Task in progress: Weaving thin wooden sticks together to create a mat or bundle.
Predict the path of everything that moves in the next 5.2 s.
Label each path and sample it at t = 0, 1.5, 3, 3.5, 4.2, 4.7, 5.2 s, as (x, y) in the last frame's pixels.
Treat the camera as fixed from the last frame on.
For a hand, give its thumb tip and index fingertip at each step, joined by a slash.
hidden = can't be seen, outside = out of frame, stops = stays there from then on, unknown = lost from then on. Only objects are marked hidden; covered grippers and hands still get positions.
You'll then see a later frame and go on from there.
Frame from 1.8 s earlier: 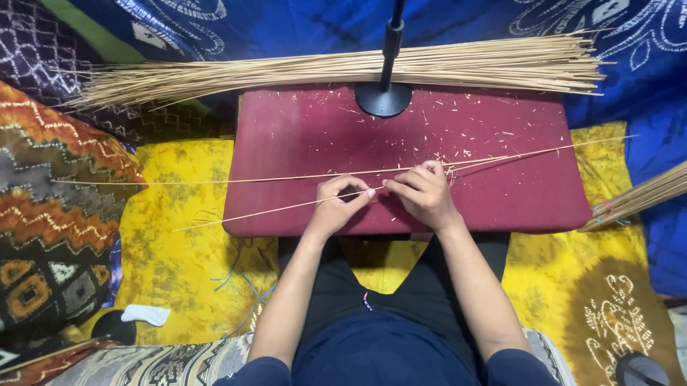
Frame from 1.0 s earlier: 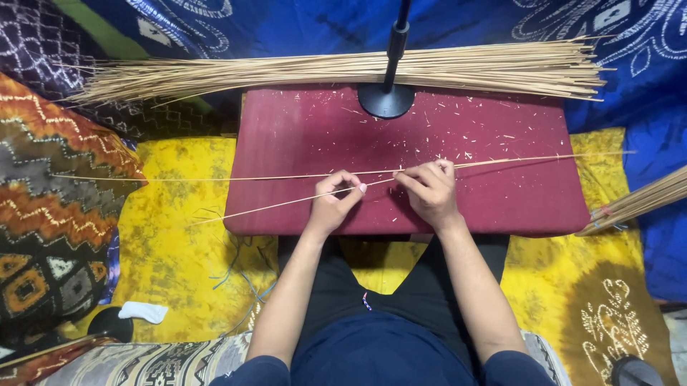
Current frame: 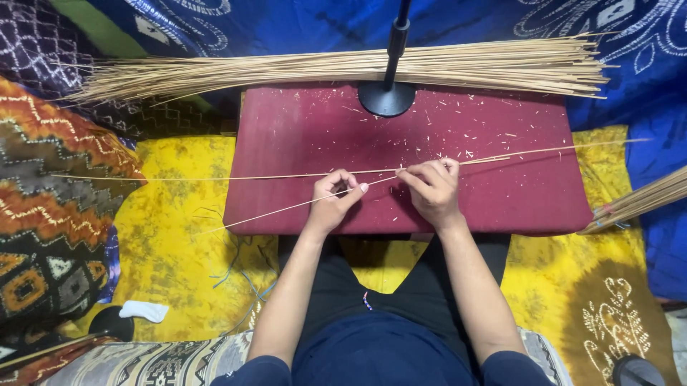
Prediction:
left hand: (367, 189)/(357, 189) (369, 186)/(358, 187) (367, 186)/(357, 185) (368, 188)/(356, 187) (372, 193)/(364, 191) (375, 194)/(371, 189) (374, 190)/(376, 183)

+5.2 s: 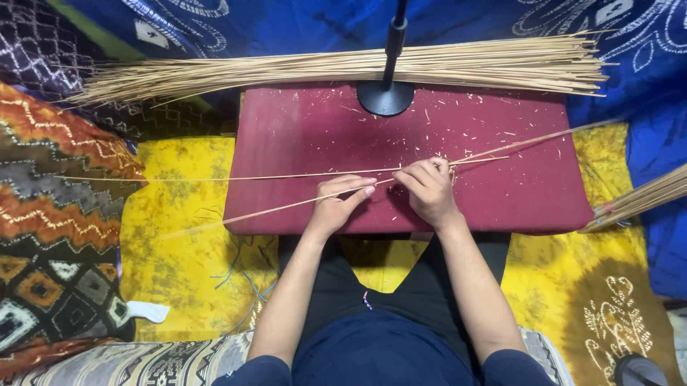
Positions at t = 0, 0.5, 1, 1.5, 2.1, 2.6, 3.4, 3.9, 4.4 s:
thin wooden stick: (389, 180) (366, 167) (345, 179) (328, 190) (319, 186) (286, 175) (270, 173) (271, 183) (267, 175)
left hand: (373, 190)/(375, 182) (330, 164)/(332, 165) (367, 181)/(364, 177) (373, 188)/(377, 183) (368, 180)/(369, 178) (357, 173)/(356, 172) (346, 166)/(345, 167) (361, 174)/(359, 174) (350, 167)/(351, 168)
right hand: (408, 170)/(394, 175) (414, 164)/(401, 165) (404, 169)/(395, 173) (392, 181)/(391, 180) (402, 175)/(396, 173) (404, 171)/(398, 168) (411, 165)/(406, 163) (407, 169)/(402, 168) (405, 168)/(401, 165)

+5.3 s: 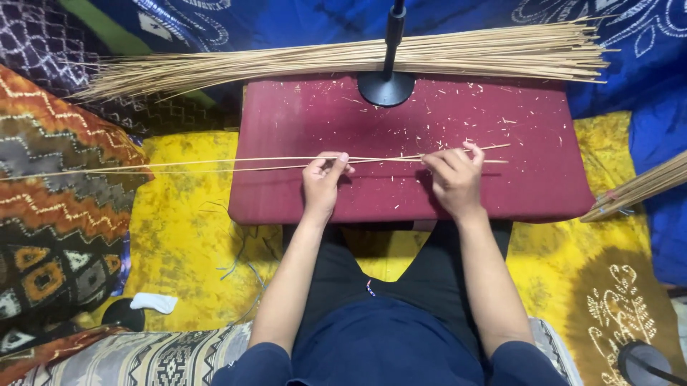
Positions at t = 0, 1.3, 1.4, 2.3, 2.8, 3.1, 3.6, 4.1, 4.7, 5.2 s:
thin wooden stick: (268, 159) (340, 156) (339, 153) (364, 152) (367, 153) (369, 152) (382, 149) (384, 148) (383, 144) (375, 140)
thin wooden stick: (284, 167) (284, 167) (284, 167) (317, 156) (317, 157) (320, 155) (329, 157) (325, 155) (319, 155) (313, 145)
left hand: (347, 156)/(346, 157) (218, 157)/(206, 165) (261, 159)/(249, 144) (377, 152)/(380, 147) (379, 153)/(371, 154) (382, 155)/(368, 155) (380, 154)/(363, 156) (377, 151)/(360, 155) (371, 149)/(354, 154) (368, 142)/(352, 143)
right hand: (433, 161)/(422, 160) (487, 153)/(484, 143) (480, 151)/(476, 141) (407, 148)/(406, 147) (405, 149)/(409, 152) (403, 150)/(411, 151) (410, 149)/(416, 145) (416, 146)/(419, 142) (421, 141)/(427, 137) (428, 138)/(433, 136)

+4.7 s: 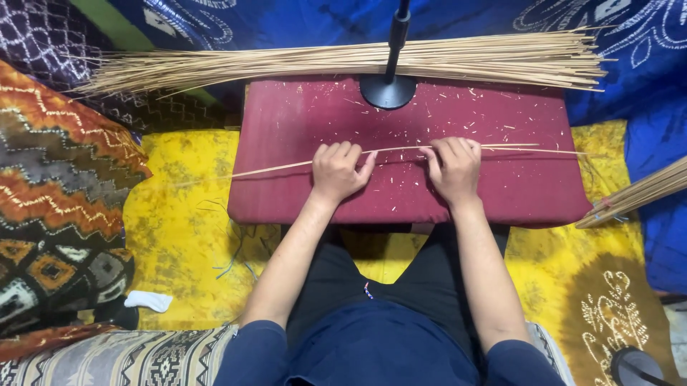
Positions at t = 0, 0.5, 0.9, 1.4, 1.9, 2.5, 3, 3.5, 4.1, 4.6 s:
thin wooden stick: (384, 150) (377, 146) (365, 156) (345, 155) (345, 158) (343, 160) (339, 154) stops
thin wooden stick: (322, 160) (316, 150) (298, 159) (290, 155) (288, 160) (285, 163) (283, 157) (281, 159) stops
left hand: (373, 154)/(356, 159) (370, 148)/(354, 148) (381, 154)/(379, 150) (379, 154)/(375, 148) (379, 156)/(376, 151) (381, 156)/(379, 154) (377, 150)/(376, 147) (378, 152)/(377, 148) stops

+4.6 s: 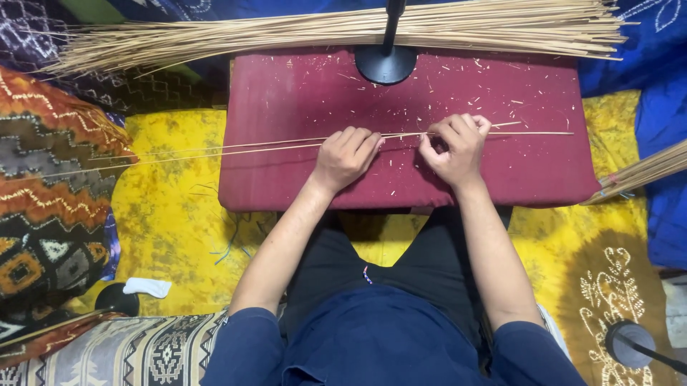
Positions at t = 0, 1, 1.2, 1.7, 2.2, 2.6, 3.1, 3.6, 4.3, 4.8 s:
left hand: (379, 137)/(376, 134) (381, 138)/(375, 134) (382, 139)/(378, 135) (392, 145)/(394, 140) (379, 147)/(390, 139) (377, 147)/(390, 138) (391, 141)/(396, 136) (397, 141)/(397, 139) (390, 140)/(395, 137) (402, 145)/(399, 142)
right hand: (423, 133)/(428, 134) (431, 134)/(427, 133) (419, 138)/(416, 130) (416, 140)/(415, 126) (416, 138)/(418, 124) (416, 137)/(420, 123) (419, 134)/(419, 133) (417, 137)/(429, 139) (427, 135)/(418, 136) (420, 143)/(421, 144)

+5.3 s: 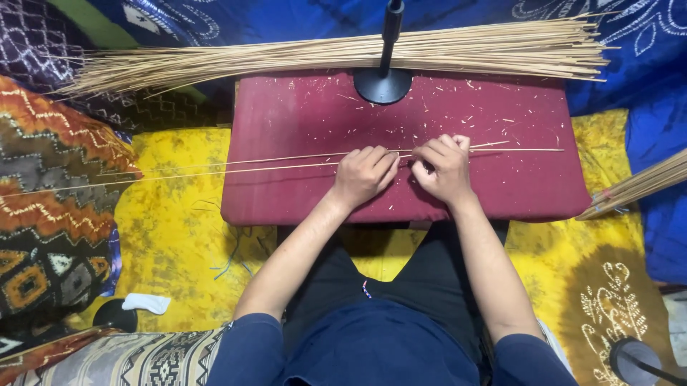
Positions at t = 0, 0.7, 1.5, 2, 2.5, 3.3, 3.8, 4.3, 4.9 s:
left hand: (396, 158)/(393, 154) (394, 157)/(392, 154) (391, 154)/(388, 151) (391, 154)/(388, 151) (390, 154)/(383, 153) (387, 155)/(382, 153) (385, 155)/(381, 154) stops
right hand: (418, 158)/(413, 156) (414, 155)/(412, 155) (423, 145)/(419, 141) (424, 141)/(422, 144) (411, 152)/(412, 149) stops

